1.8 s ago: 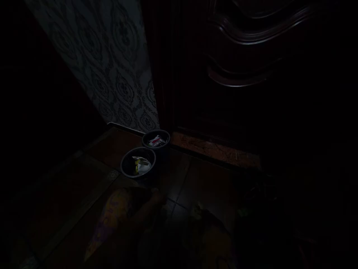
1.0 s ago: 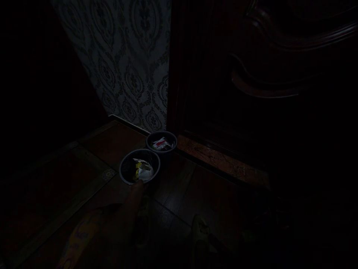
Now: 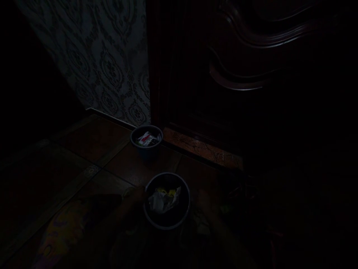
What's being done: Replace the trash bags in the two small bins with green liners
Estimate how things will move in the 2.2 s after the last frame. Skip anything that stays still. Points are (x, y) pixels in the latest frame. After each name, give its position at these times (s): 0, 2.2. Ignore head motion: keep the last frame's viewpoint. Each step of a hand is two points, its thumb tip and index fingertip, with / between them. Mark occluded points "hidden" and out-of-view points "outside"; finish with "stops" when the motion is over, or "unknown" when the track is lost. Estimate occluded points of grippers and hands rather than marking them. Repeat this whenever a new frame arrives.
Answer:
right hand: (194, 195)/(193, 197) (202, 193)/(202, 196)

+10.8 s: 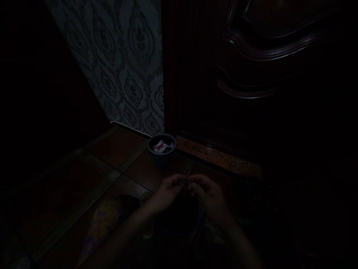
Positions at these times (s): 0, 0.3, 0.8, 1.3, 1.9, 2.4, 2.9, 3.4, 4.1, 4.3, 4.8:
left hand: (186, 181)/(188, 176) (181, 182)/(184, 176) (184, 198)/(190, 191) (180, 178)/(181, 187) (194, 190)/(194, 206) (191, 191)/(191, 203) (184, 201)/(185, 203) (185, 200)/(188, 197) (178, 183)/(181, 186) (181, 181)/(183, 186) (185, 191)/(183, 201)
right hand: (191, 179)/(187, 176) (188, 184)/(185, 178) (184, 179)/(183, 188) (195, 176)/(191, 176) (182, 167)/(180, 168) (190, 186)/(183, 194) (189, 190)/(185, 192) (185, 197)/(183, 196) (190, 188)/(188, 189) (184, 193)/(183, 187) (191, 190)/(187, 187)

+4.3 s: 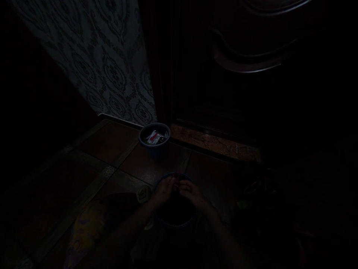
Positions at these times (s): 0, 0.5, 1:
left hand: (176, 179)/(178, 184) (180, 191)/(179, 201) (180, 196)/(183, 183)
right hand: (179, 193)/(178, 185) (187, 188)/(183, 184) (181, 194)/(178, 192)

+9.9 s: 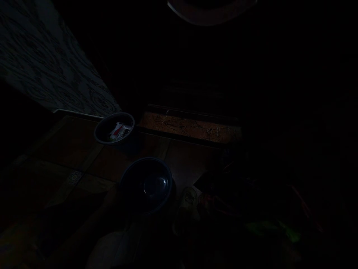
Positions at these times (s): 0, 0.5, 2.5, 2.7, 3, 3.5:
small blue bin: (147, 186) (136, 193) (105, 222) stops
green bin liner: hidden (220, 174) (123, 219) (123, 217) (92, 262) (79, 249)
left hand: (125, 193)/(126, 191) (127, 185)/(125, 177) (122, 218)/(125, 216) (122, 216)/(126, 214) (98, 236)/(110, 236) (35, 225)/(41, 231)

